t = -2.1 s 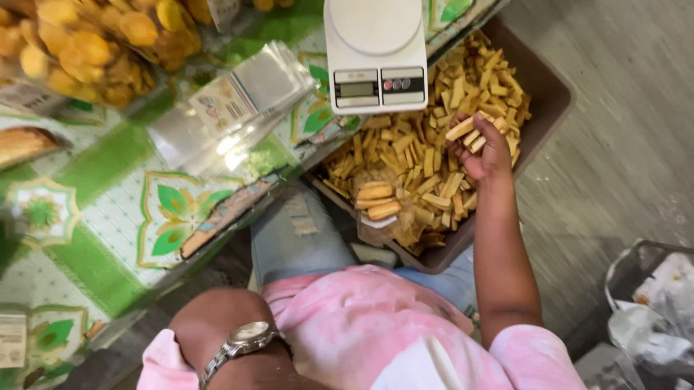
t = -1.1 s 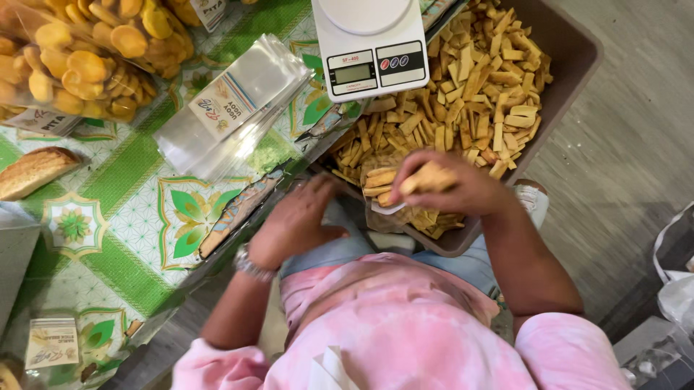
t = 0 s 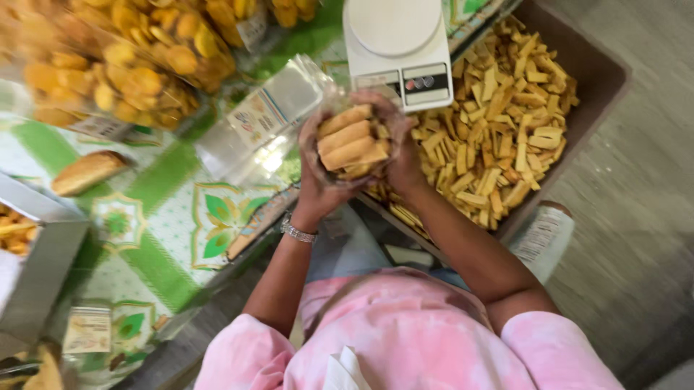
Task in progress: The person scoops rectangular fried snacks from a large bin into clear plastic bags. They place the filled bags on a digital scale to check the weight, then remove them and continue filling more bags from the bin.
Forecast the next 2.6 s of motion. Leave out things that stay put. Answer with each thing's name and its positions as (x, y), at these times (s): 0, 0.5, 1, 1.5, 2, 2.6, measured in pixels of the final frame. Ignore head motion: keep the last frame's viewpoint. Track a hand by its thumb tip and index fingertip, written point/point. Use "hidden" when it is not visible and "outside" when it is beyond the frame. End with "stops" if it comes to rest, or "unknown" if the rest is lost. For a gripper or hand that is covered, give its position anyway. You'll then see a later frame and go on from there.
clear labeled plastic snack bag: (352, 141) (339, 134) (334, 138) (307, 120) (308, 118) (358, 145)
left hand: (378, 184)/(321, 116) (360, 174)/(302, 104) (359, 174)/(304, 109) (343, 161)/(279, 100) (332, 168)/(307, 117) (369, 187)/(349, 99)
right hand: (413, 124)/(369, 101) (371, 104)/(367, 82) (368, 120)/(363, 96) (434, 98)/(418, 91) (422, 101)/(410, 92) (391, 168)/(388, 138)

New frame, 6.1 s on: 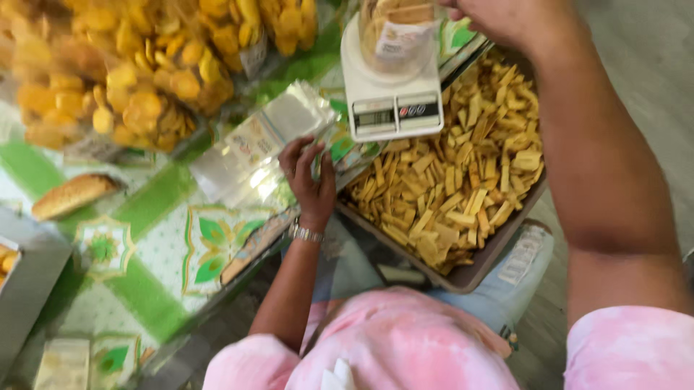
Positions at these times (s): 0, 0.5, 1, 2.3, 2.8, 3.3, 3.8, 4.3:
clear labeled plastic snack bag: hidden hidden (252, 144) (413, 213) (405, 238) (417, 236) (435, 238) (432, 236)
left hand: (325, 155)/(321, 145) (329, 154)/(326, 146) (317, 152)/(308, 139) (395, 196)/(377, 162) (376, 173)/(383, 195) (394, 178)/(404, 194) (420, 212)/(422, 213) (413, 214)/(407, 211)

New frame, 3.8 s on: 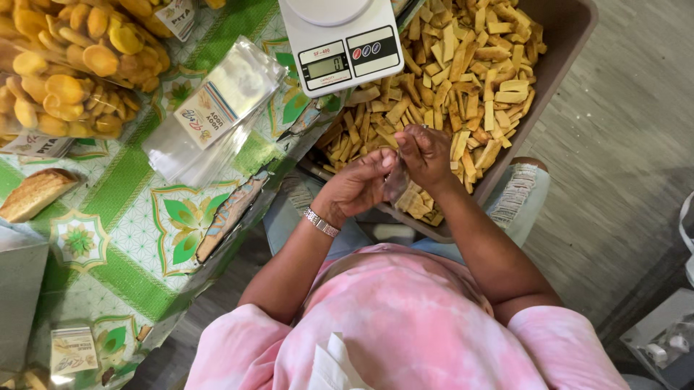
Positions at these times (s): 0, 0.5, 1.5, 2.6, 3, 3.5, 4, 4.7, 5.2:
clear labeled plastic snack bag: (401, 186) (399, 184) (385, 132) (428, 180) (398, 194) (412, 201) (405, 202) (329, 200) (326, 201)
left hand: (389, 159)/(392, 160) (386, 162)/(379, 159) (351, 144)/(354, 120) (373, 137)/(392, 138) (369, 151)/(380, 139) (371, 155)/(386, 155) (381, 206)/(377, 157) (280, 186)/(305, 179) (274, 188)/(303, 166)
right hand: (398, 134)/(404, 143) (387, 139)/(399, 134) (421, 139)/(426, 130) (386, 179)/(380, 167) (379, 204)/(374, 190) (393, 184)/(373, 175) (382, 197)/(358, 197) (375, 115)/(361, 105) (362, 102)/(362, 88)

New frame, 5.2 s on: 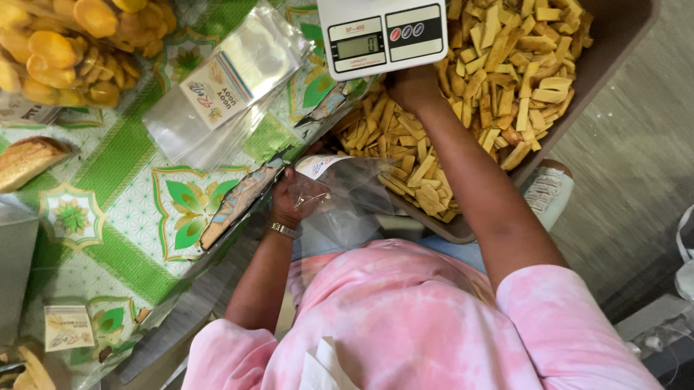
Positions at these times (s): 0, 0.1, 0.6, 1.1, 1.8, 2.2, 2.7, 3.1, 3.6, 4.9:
clear labeled plastic snack bag: (338, 186) (339, 186) (336, 188) (336, 187) (338, 185) (340, 186) (338, 186) (340, 184) (357, 158) (411, 186)
handful of fried snack sticks: hidden hidden (428, 101) (416, 72) hidden hidden hidden hidden (472, 94) (378, 195)
left hand: (285, 171)/(316, 147) (284, 171)/(316, 146) (284, 174)/(316, 147) (285, 172)/(318, 149) (286, 172)/(318, 145) (287, 171)/(320, 145) (287, 171)/(319, 144) (288, 169)/(319, 145) (290, 159)/(324, 148) (364, 175)/(373, 149)
right hand: (383, 80)/(384, 63) (380, 91)/(388, 67) (431, 120)/(427, 87) (409, 87)/(425, 81) (380, 62)/(382, 39) (374, 82)/(378, 51) (369, 107)/(373, 78) (356, 94)/(369, 67) (453, 115)/(462, 81) (406, 207)/(403, 181)

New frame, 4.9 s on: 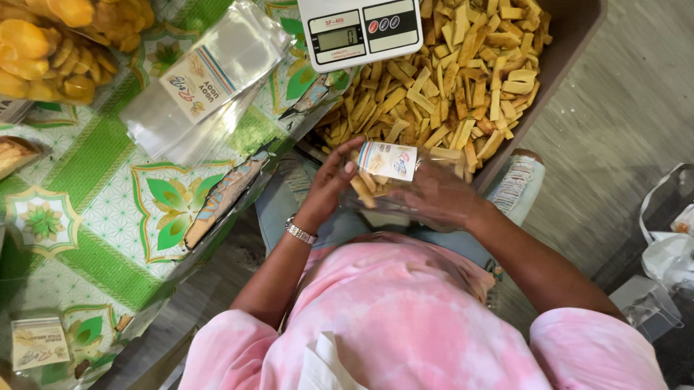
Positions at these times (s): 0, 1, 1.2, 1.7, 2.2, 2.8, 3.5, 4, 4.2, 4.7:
clear labeled plastic snack bag: (399, 175) (394, 179) (398, 180) (359, 174) (353, 187) (352, 186) (353, 182) (353, 182) stops
handful of fried snack sticks: (367, 186) (366, 188) (368, 187) (335, 185) (329, 194) (327, 193) (327, 190) stops
handful of fried snack sticks: hidden hidden hidden hidden (421, 108) (394, 115) (371, 113) (363, 114) (391, 91) (472, 25)
left hand: (353, 165)/(360, 141) (354, 159)/(365, 144) (358, 160)/(369, 145) (316, 169)/(317, 143) (299, 176)/(314, 150) (300, 176)/(315, 149) (299, 173)/(316, 147) stops
right hand: (395, 197)/(391, 172) (394, 206)/(381, 193) (392, 200)/(374, 182) (429, 94)/(420, 80) (418, 119)/(423, 103) (403, 124)/(398, 114) (378, 124)/(371, 103) (379, 130)/(368, 108) (361, 122)/(347, 111) (445, 31)/(493, 11)

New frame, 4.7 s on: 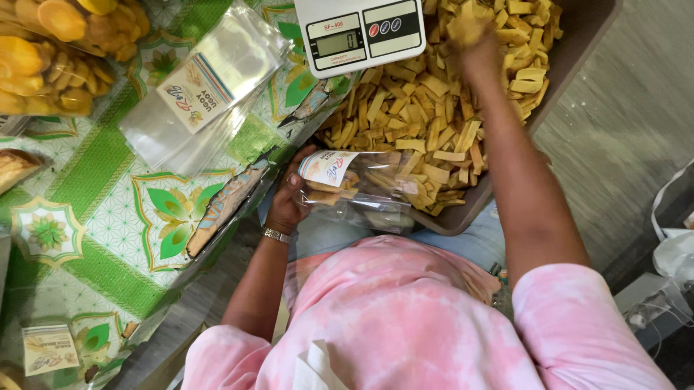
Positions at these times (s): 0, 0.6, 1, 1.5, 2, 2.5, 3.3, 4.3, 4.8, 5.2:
clear labeled plastic snack bag: (351, 182) (350, 180) (350, 177) (349, 177) (351, 176) (376, 159) (381, 169) (397, 177) (396, 174) (402, 175)
handful of fried snack sticks: (327, 192) (326, 191) (327, 189) (326, 188) (329, 187) (352, 173) hidden hidden hidden hidden
handful of fried snack sticks: (468, 26) (471, 6) (472, 20) (528, 9) (507, 86) (502, 116) (462, 164) (444, 187) (442, 180) (444, 188)
left hand: (296, 177)/(314, 149) (295, 175)/(312, 147) (295, 173)/(312, 147) (295, 173)/(310, 147) (296, 172)/(311, 145) (326, 159)/(329, 133) (335, 176)/(329, 134) (349, 175)/(348, 134) (342, 164)/(348, 130) (356, 181)/(353, 126)
right hand: (440, 34)/(489, 11) (455, 19)/(475, 9) (469, 46)/(478, 4) (504, 24)/(518, 7) (488, 108)/(520, 79) (485, 133)/(496, 103) (449, 174)/(446, 150) (434, 194)/(428, 180) (426, 196)/(420, 183) (430, 199)/(419, 188)

